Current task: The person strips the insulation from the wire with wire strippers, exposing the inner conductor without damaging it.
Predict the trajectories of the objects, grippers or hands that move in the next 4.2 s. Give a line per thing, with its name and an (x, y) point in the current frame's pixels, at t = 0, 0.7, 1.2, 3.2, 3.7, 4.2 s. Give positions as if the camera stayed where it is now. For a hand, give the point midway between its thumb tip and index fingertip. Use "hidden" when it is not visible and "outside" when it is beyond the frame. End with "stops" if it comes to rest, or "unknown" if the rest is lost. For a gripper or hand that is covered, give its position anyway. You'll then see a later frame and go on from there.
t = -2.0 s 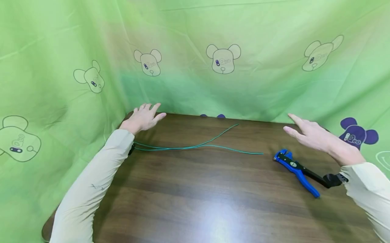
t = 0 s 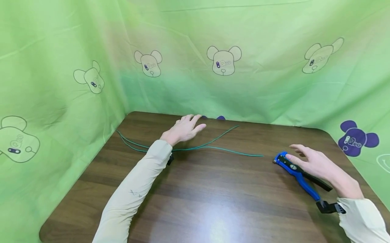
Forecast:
left hand: (214, 120) (230, 128) (239, 134) (257, 155) (259, 157) (257, 161)
right hand: (298, 151) (306, 163) (307, 169) (308, 175) unknown

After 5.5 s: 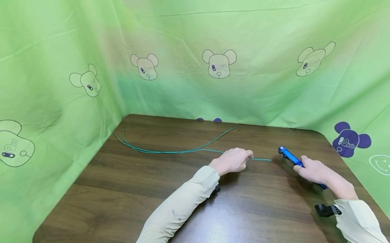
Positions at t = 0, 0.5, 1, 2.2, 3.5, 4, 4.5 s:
blue and black wire stripper: (297, 163) (295, 160) (290, 154) (284, 136) (272, 126) (268, 124) (267, 125)
thin green wire: (188, 152) (186, 151) (186, 151) (185, 151) (184, 148) (179, 145) (176, 143)
left hand: (259, 159) (258, 159) (258, 159) (257, 152) (250, 145) (244, 139) (238, 135)
right hand: (308, 166) (302, 163) (300, 160) (292, 144) (278, 132) (266, 126) (266, 130)

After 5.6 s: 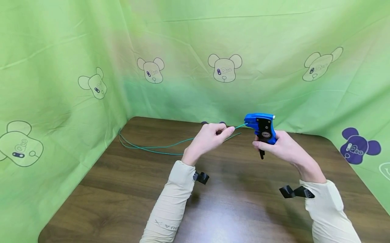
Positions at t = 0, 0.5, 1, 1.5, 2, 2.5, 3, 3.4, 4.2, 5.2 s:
thin green wire: (177, 144) (176, 144) (177, 143) (177, 140) (178, 138) (178, 137) (177, 135) (177, 139) (175, 135) (174, 133)
left hand: (236, 134) (236, 134) (234, 133) (233, 132) (233, 133) (236, 135) (245, 128) (244, 126) (243, 125) (240, 131)

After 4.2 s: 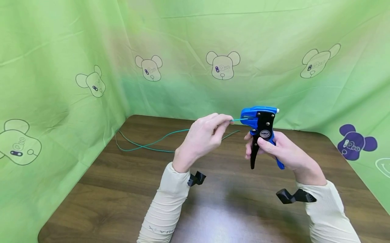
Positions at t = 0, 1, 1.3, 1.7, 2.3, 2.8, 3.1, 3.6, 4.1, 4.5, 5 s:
blue and black wire stripper: (264, 134) (261, 137) (260, 138) (259, 138) (255, 141) (256, 140) (257, 141) (257, 142) (255, 142) stops
left hand: (241, 122) (238, 128) (239, 128) (239, 127) (232, 130) stops
right hand: (261, 141) (260, 145) (259, 147) (257, 148) (254, 150) (254, 149) (254, 150) (253, 152) (250, 155) stops

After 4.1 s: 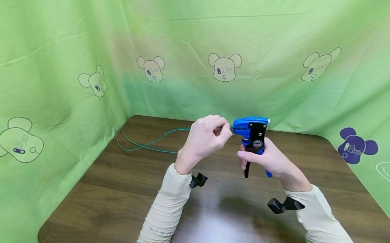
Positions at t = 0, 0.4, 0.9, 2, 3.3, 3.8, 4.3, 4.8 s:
blue and black wire stripper: (257, 144) (256, 144) (255, 143) (257, 140) (258, 140) (261, 138) (265, 137) (269, 134)
left hand: (235, 131) (234, 131) (233, 130) (232, 130) (232, 131) stops
right hand: (251, 156) (251, 156) (249, 155) (251, 151) (253, 153) (256, 152) (259, 150) (263, 147)

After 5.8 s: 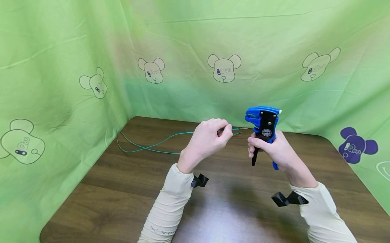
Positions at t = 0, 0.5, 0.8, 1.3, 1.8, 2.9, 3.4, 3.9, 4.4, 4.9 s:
blue and black wire stripper: (266, 133) (264, 132) (265, 130) (270, 129) (271, 131) (277, 132) (277, 133) (276, 134) (277, 137) (279, 141)
thin green wire: (175, 134) (177, 137) (179, 139) (182, 144) (184, 146) (182, 156) (172, 162) (170, 165) stops
left hand: (235, 133) (237, 135) (241, 136) (249, 143) (255, 152) (260, 168) (260, 167) (259, 172) (257, 171) (255, 162)
right hand: (260, 141) (259, 138) (263, 136) (269, 135) (272, 135) (279, 138) (279, 138) (279, 140) (283, 145) (285, 149)

